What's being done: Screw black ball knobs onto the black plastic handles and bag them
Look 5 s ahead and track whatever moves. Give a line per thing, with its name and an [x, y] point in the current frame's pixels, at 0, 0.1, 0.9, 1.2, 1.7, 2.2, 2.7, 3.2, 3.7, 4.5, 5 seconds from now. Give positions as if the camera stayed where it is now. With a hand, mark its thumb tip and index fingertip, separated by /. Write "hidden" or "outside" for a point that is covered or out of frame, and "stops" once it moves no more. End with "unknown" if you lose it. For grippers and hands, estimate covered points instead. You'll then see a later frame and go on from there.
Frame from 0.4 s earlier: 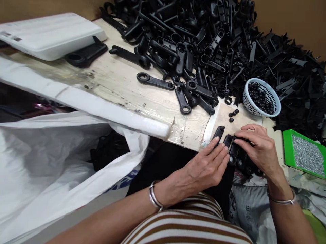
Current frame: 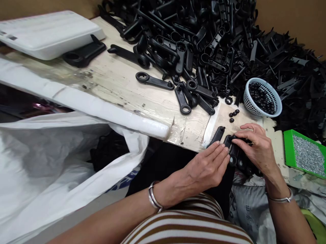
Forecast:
black ball knob: [232, 120] [232, 120] [232, 120] [232, 120] [242, 122] [237, 126] [224, 130] [221, 129] [223, 131] stops
left hand: [224, 162]/[230, 157] [224, 162]/[230, 157] [224, 162]/[230, 156] [222, 163]/[230, 158] [215, 157]/[222, 150] [212, 156]/[220, 151] [213, 158]/[220, 151] stops
right hand: [234, 138]/[234, 137] [235, 138]/[234, 137] [240, 133]/[237, 127] [234, 122]/[233, 119] [242, 126]/[242, 119] [238, 130]/[234, 123] [226, 133]/[222, 133] [227, 135]/[220, 136] [302, 136]/[298, 128] [291, 158]/[287, 153] [301, 157]/[297, 153]

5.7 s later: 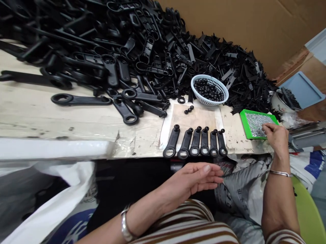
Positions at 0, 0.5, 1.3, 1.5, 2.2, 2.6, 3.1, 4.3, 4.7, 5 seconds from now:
pinch of small silver screws: [264, 127] [196, 156] [201, 160] [202, 161] [211, 169] [201, 164] [199, 160] [197, 163] [195, 162] [196, 160]
left hand: [212, 167]/[221, 172] [199, 149]/[209, 151] [201, 157]/[211, 157] [203, 160]/[214, 166] [214, 166]/[212, 172] [204, 147]/[215, 154] [195, 141]/[210, 145] [192, 144]/[207, 146] [191, 143]/[205, 145] [191, 143]/[205, 144]
right hand: [264, 126]/[261, 126] [201, 168]/[192, 165] [213, 160]/[200, 152] [213, 165]/[202, 158] [215, 170]/[208, 168] [229, 129]/[226, 129] [225, 130]/[223, 128] [223, 134]/[223, 134] [219, 129]/[219, 128] [219, 129]/[219, 128]

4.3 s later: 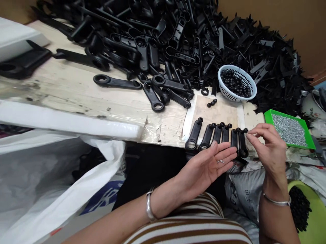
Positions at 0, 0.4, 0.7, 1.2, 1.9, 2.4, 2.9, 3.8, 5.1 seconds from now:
pinch of small silver screws: [220, 161] [218, 160] [219, 158] [218, 158] [216, 158] [215, 157] [214, 156] [216, 154] hidden
left hand: [217, 141]/[231, 146] [216, 139]/[229, 143] [215, 139]/[228, 143] [216, 138]/[229, 142] [211, 137]/[228, 141] [212, 138]/[226, 142] [210, 136]/[225, 140] [208, 134]/[225, 135] [218, 150]/[230, 150]
right hand: [249, 135]/[248, 135] [244, 128]/[243, 128] [243, 128]/[243, 128] [242, 129]/[241, 128] [225, 163]/[215, 163] [240, 126]/[238, 125] [236, 126]/[233, 125] [221, 159]/[216, 161] [257, 113]/[255, 107]

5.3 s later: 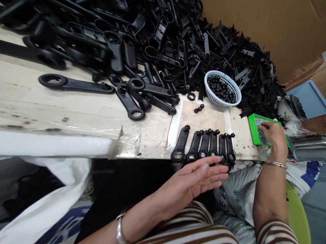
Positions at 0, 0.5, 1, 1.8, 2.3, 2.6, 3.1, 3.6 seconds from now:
pinch of small silver screws: hidden [259, 130] [255, 139] [199, 151] [178, 148] [178, 151] [179, 150] [196, 127]
left hand: [210, 163]/[221, 159] [216, 165]/[223, 163] [217, 161]/[223, 157] [194, 154]/[197, 148] [179, 148]/[179, 144] [180, 149]/[182, 145] [178, 150]/[184, 142] [176, 156]/[185, 150]
right hand: [260, 126]/[259, 126] [260, 131]/[260, 132] [257, 141]/[256, 139] [209, 149]/[207, 145] [207, 132]/[203, 130] [207, 136]/[199, 134] [190, 155]/[177, 151] [198, 128]/[198, 128]

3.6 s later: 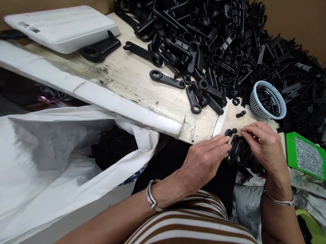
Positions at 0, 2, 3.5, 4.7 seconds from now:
left hand: [225, 152]/[232, 149] [244, 176]/[263, 170] [254, 178]/[261, 171] [253, 177]/[261, 170]

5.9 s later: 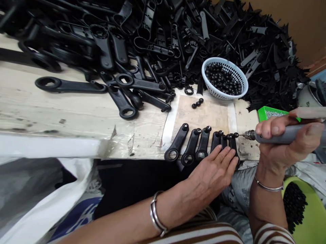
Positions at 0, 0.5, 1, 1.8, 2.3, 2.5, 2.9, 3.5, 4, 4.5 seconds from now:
gray electric screwdriver: [289, 134] [283, 127] [281, 128] [296, 143] [286, 134] [283, 132] [274, 127] [284, 130] [272, 125] [269, 123]
right hand: [322, 120]/[289, 121] [303, 110]/[276, 128] [284, 118]/[273, 123] [303, 125]/[290, 124] [286, 119]/[281, 119] [276, 116]/[273, 124] [260, 118]/[259, 124] [288, 117]/[289, 109] [266, 113]/[269, 106] [270, 112]/[271, 105]

